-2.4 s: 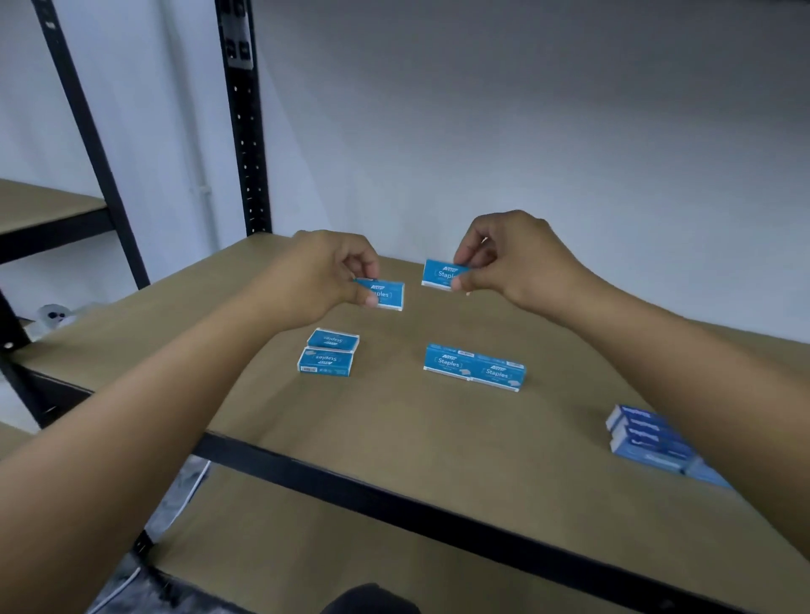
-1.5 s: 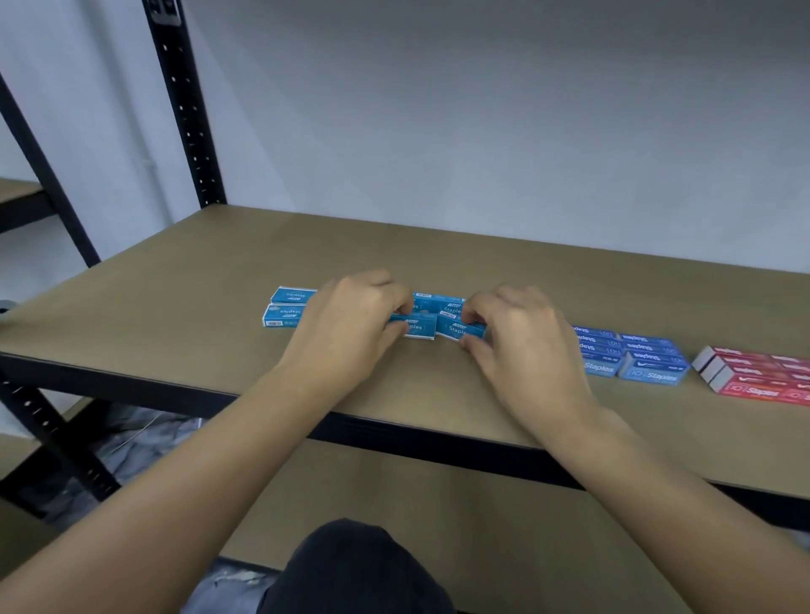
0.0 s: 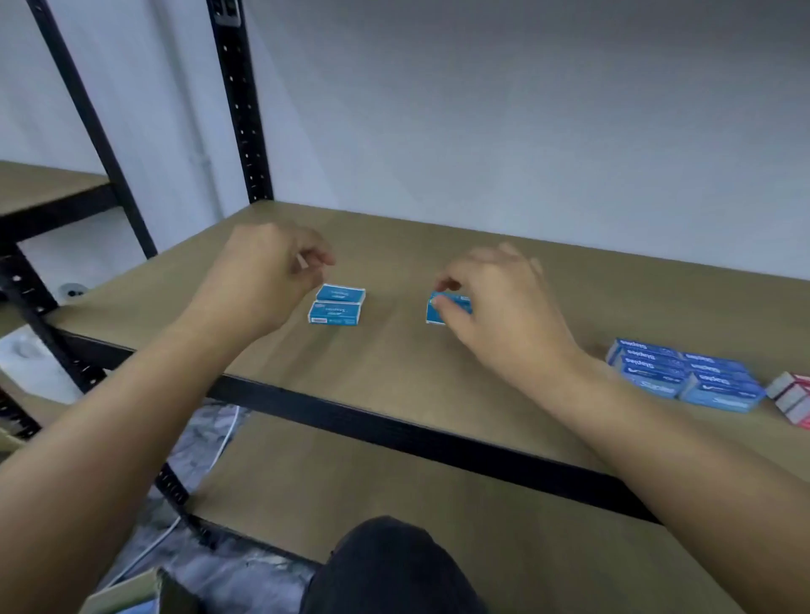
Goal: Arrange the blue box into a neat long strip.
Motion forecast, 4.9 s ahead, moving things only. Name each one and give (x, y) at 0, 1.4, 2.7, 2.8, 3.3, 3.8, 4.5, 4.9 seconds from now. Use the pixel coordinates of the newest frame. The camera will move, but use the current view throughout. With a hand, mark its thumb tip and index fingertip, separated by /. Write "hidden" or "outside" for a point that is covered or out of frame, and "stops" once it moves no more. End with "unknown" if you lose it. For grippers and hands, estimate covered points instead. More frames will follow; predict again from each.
teal staples box: (334, 314) (392, 352) (417, 358) (428, 354) (427, 352) (452, 329) stops
teal staples box: (340, 295) (498, 321) (510, 359) (510, 359) (507, 359) (504, 337) (500, 331) (500, 328)
pair of teal staples boxes: (461, 297) (461, 297) (461, 297) (461, 297) (461, 297) (461, 297) (461, 297) (479, 304)
left hand: (318, 268)/(331, 260) (394, 366)/(406, 333) (449, 328)/(464, 314) (466, 345)/(471, 308) (413, 355)/(423, 329) (434, 323)/(445, 309) (441, 323)/(447, 305) (453, 328)/(464, 289)
right hand: (448, 292)/(443, 291) (502, 324)/(481, 312) (512, 369)/(506, 345) (511, 369)/(505, 346) (512, 368)/(511, 346) (518, 340)/(517, 324) (519, 330)/(517, 320) (510, 325)/(501, 304)

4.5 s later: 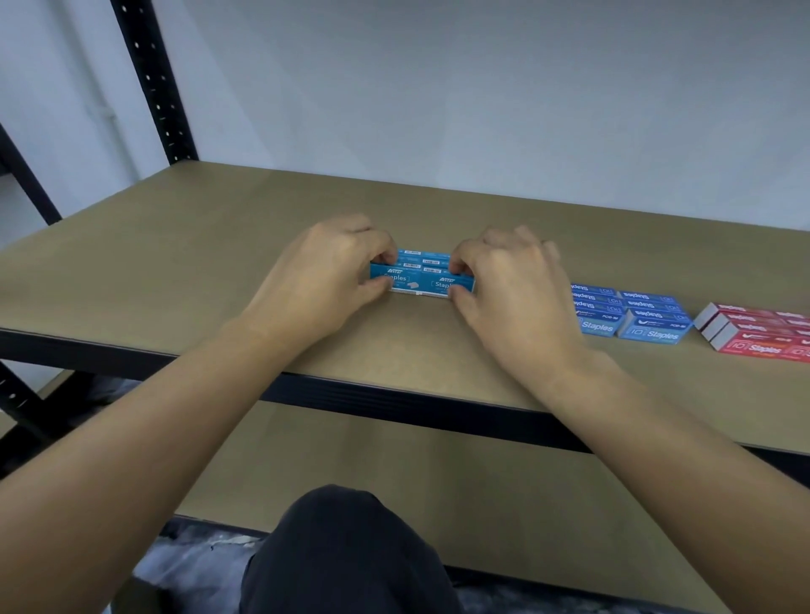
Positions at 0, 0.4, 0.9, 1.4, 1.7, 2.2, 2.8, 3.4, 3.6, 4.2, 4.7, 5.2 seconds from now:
teal staples box: (445, 284) (446, 281) (447, 283) (449, 285) (448, 285) (440, 286) (429, 287) stops
group of dark blue staples boxes: (623, 314) (623, 314) (623, 314) (623, 314) (623, 314) (623, 314) (621, 314) (608, 305) (610, 304) (605, 303) (598, 302) (598, 302)
left hand: (385, 279)/(390, 259) (398, 284)/(407, 242) (394, 285)/(406, 245) (400, 292)/(410, 250) (403, 294)/(412, 249) (543, 298)/(543, 260) (591, 320)/(601, 289) (589, 310)/(595, 273) (592, 311)/(605, 248) (582, 308)/(584, 273) (588, 330)/(602, 286) (792, 347)/(790, 293)
right hand: (465, 281)/(462, 271) (455, 277)/(446, 256) (442, 281)/(438, 250) (443, 283)/(442, 250) (443, 288)/(442, 252) (644, 310)/(643, 278) (667, 326)/(651, 307) (641, 322)/(632, 299) (643, 317)/(632, 288) (645, 312)/(636, 287) (709, 313)/(717, 271) outside

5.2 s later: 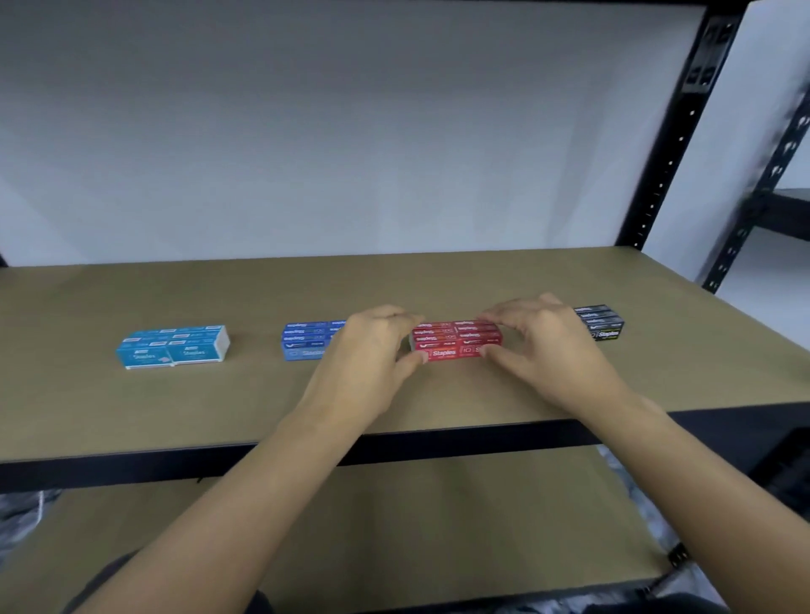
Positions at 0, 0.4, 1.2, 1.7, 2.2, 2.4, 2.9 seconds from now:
group of red staples boxes: (456, 339) (457, 339) (443, 331) (485, 332) stops
group of black staples boxes: (595, 322) (595, 322) (595, 322) (595, 322) (576, 323) (572, 325) (550, 326)
left hand: (428, 350)/(427, 310) (434, 346)/(438, 329) (421, 340)/(427, 316) (492, 346)/(493, 306) (573, 333)/(569, 315) (561, 332)/(554, 321) (539, 332)/(537, 325)
right hand: (486, 350)/(480, 324) (486, 349)/(476, 328) (465, 340)/(456, 317) (566, 325)/(563, 295) (612, 337)/(601, 312) (610, 334)/(595, 314) (587, 335)/(575, 313)

